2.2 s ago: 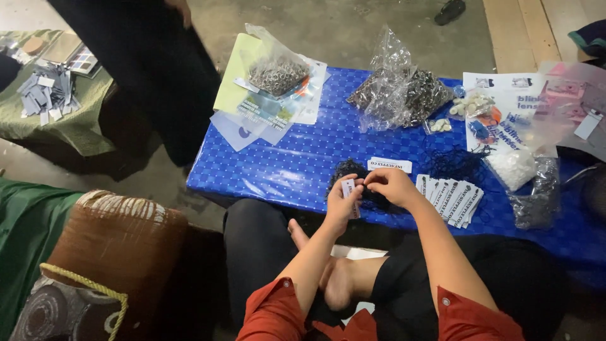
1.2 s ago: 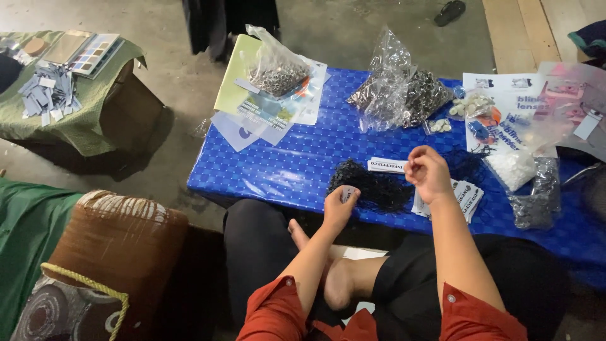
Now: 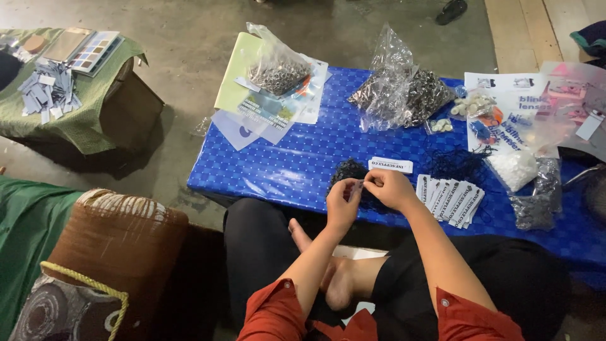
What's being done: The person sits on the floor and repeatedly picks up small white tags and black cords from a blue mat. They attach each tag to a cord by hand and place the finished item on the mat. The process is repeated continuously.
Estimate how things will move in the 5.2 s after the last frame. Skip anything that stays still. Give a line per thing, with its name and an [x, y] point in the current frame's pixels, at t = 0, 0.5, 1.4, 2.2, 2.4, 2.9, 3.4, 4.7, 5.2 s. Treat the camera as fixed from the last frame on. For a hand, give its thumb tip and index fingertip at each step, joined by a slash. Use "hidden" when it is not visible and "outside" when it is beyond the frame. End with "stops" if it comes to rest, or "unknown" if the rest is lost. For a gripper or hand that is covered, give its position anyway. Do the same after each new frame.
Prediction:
white printed tag: [348, 192] [358, 191] [353, 189] [385, 194] [398, 195] [421, 191] [422, 190] hidden hidden
thin black cord: [363, 183] [363, 184] [373, 174] [423, 167] [430, 163] [442, 161] [442, 160] hidden hidden
left hand: [359, 189]/[358, 182] [362, 192]/[360, 180] [352, 193]/[350, 181] [382, 200]/[386, 194] [389, 203]/[399, 190] [413, 199]/[420, 181] [418, 204]/[423, 183] [349, 195]/[351, 184] [349, 197]/[350, 184]
right hand: [367, 184]/[366, 187] [363, 185]/[360, 184] [391, 165]/[391, 160] [455, 139]/[458, 138] [461, 138]/[465, 137] [461, 141]/[461, 141] [460, 142]/[460, 141] [403, 171]/[403, 162] [404, 173]/[404, 161]

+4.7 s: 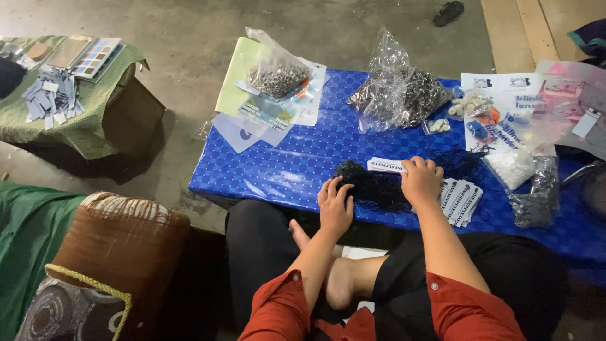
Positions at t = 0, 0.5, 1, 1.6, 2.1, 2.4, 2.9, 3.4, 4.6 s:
white printed tag: [388, 166] [388, 166] [389, 166] [393, 160] [388, 168] [387, 168] [353, 185] [355, 190] [344, 182]
left hand: [350, 198]/[352, 187] [350, 200]/[351, 187] [353, 200]/[352, 187] [352, 200]/[351, 189] [351, 200]/[351, 189] [350, 198]/[351, 187] [345, 191]/[336, 191] [360, 199]/[349, 202] [347, 190]/[341, 192]
right hand: [404, 174]/[404, 164] [404, 175]/[404, 164] [406, 172]/[405, 162] [412, 163]/[409, 164] [404, 174]/[402, 174] [407, 168]/[407, 168] [371, 179]/[370, 183] [366, 181]/[363, 182] [400, 174]/[396, 157]

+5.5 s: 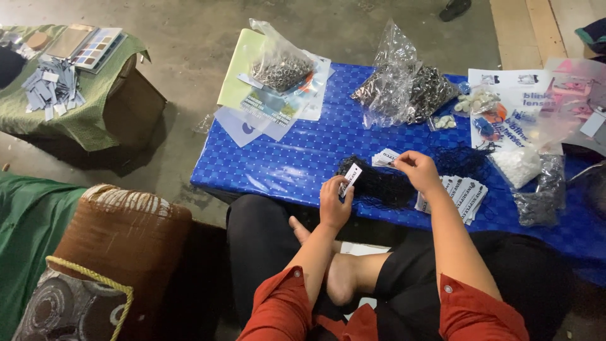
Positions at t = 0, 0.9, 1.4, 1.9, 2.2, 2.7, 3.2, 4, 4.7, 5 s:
white printed tag: [349, 178] [368, 159] [327, 164] [327, 169] [343, 175] [360, 175] [368, 176] [372, 176] [371, 183] [372, 187]
thin black cord: [377, 168] [382, 170] [362, 173] [363, 172] [379, 172] [383, 164] [380, 165] [378, 169] [378, 182] [381, 185]
left hand: [352, 187]/[346, 184] [380, 174]/[377, 170] [338, 172]/[337, 171] [339, 177]/[337, 176] [356, 186]/[355, 181] [361, 192]/[369, 185] [367, 194]/[375, 188] [370, 196]/[378, 191] [364, 199]/[377, 196] [361, 202]/[369, 199]
right hand: [395, 163]/[394, 163] [382, 171]/[381, 168] [388, 175]/[386, 180] [398, 169]/[402, 173] [413, 156]/[416, 163] [397, 158]/[395, 148] [384, 165]/[382, 163] [378, 173]/[377, 169] [376, 183]/[375, 178] [380, 190]/[381, 184]

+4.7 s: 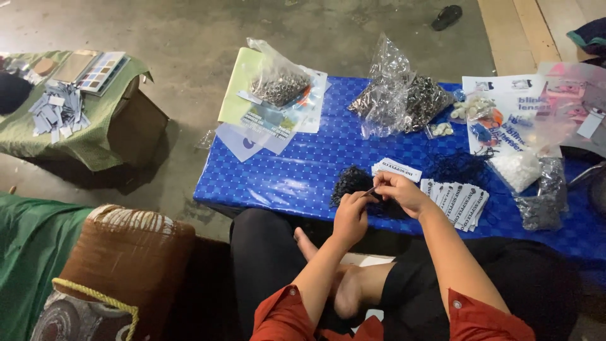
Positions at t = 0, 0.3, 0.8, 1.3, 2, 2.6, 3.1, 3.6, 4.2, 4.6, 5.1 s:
white printed tag: [369, 191] [371, 195] [362, 187] [397, 200] [421, 191] [418, 191] [419, 190] [425, 193] stops
white printed tag: hidden hidden hidden hidden [395, 165] [395, 165] [395, 165] [395, 165] [395, 167] [370, 190] [332, 181]
thin black cord: [376, 190] [379, 193] [388, 174] [426, 172] [445, 159] [441, 161] [446, 161] hidden hidden hidden hidden
left hand: [363, 208]/[376, 204] [360, 210]/[368, 207] [358, 205]/[366, 200] [388, 212]/[398, 208] [413, 202]/[416, 192] [414, 201]/[418, 191] [413, 203]/[416, 192] [357, 190]/[358, 181] [347, 194]/[350, 185] [356, 195]/[355, 183] [332, 188]/[335, 180]
right hand: [374, 191]/[372, 187] [378, 198]/[379, 192] [413, 166]/[419, 163] [458, 146]/[467, 146] [470, 138]/[478, 141] [465, 141]/[471, 144] [465, 141]/[473, 140] [434, 163]/[434, 160] [411, 175]/[414, 165] [382, 185]/[370, 176] [390, 180]/[386, 179]

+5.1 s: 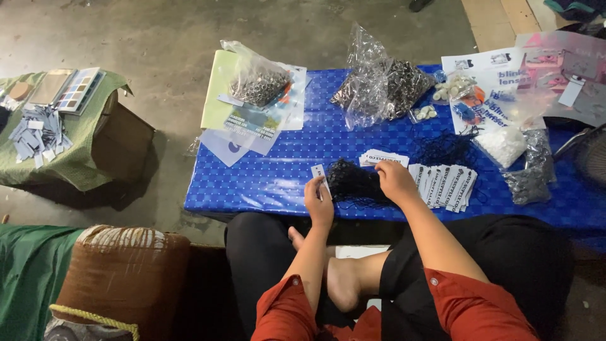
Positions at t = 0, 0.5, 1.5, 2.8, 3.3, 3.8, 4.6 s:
white printed tag: [320, 179] [316, 179] [321, 176] [319, 178] [303, 174] [326, 176] [349, 188]
thin black cord: hidden hidden hidden hidden hidden [347, 169] [375, 170]
left hand: [321, 186]/[323, 178] [318, 185]/[319, 176] [322, 185]/[327, 179] [324, 180]/[322, 182] [309, 174]/[309, 176] [331, 177]/[329, 179] [351, 196]/[349, 198]
right hand: [379, 171]/[375, 170] [351, 185]/[348, 183] [347, 195]/[344, 192] [356, 183]/[352, 179] [362, 180]/[358, 179] [361, 180]/[349, 163] [400, 149]/[404, 142]

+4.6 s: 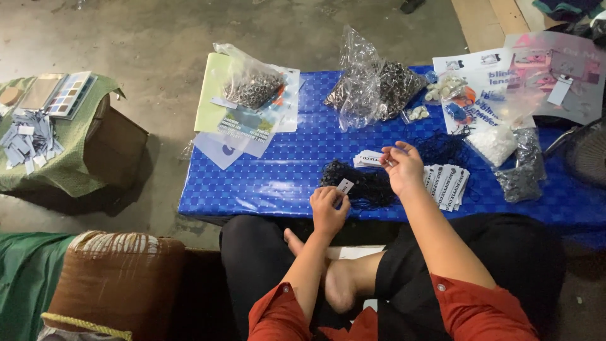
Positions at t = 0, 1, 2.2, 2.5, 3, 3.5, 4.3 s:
white printed tag: [343, 189] [338, 187] [337, 185] [335, 185] [396, 188] [412, 180] [409, 180]
thin black cord: [368, 170] [347, 176] [350, 172] [363, 164] [417, 153] [434, 147] [433, 148]
left hand: [345, 197]/[343, 199] [342, 193]/[339, 180] [334, 197]/[335, 189] [336, 193]/[338, 189] [386, 199]/[394, 187] [418, 198]/[423, 195] [413, 202]/[420, 195]
right hand: [392, 150]/[397, 143] [348, 179]/[350, 181] [359, 169]/[357, 165] [391, 144]/[394, 140] [441, 126]/[445, 124] [461, 124]/[465, 122] [451, 130]/[453, 125]

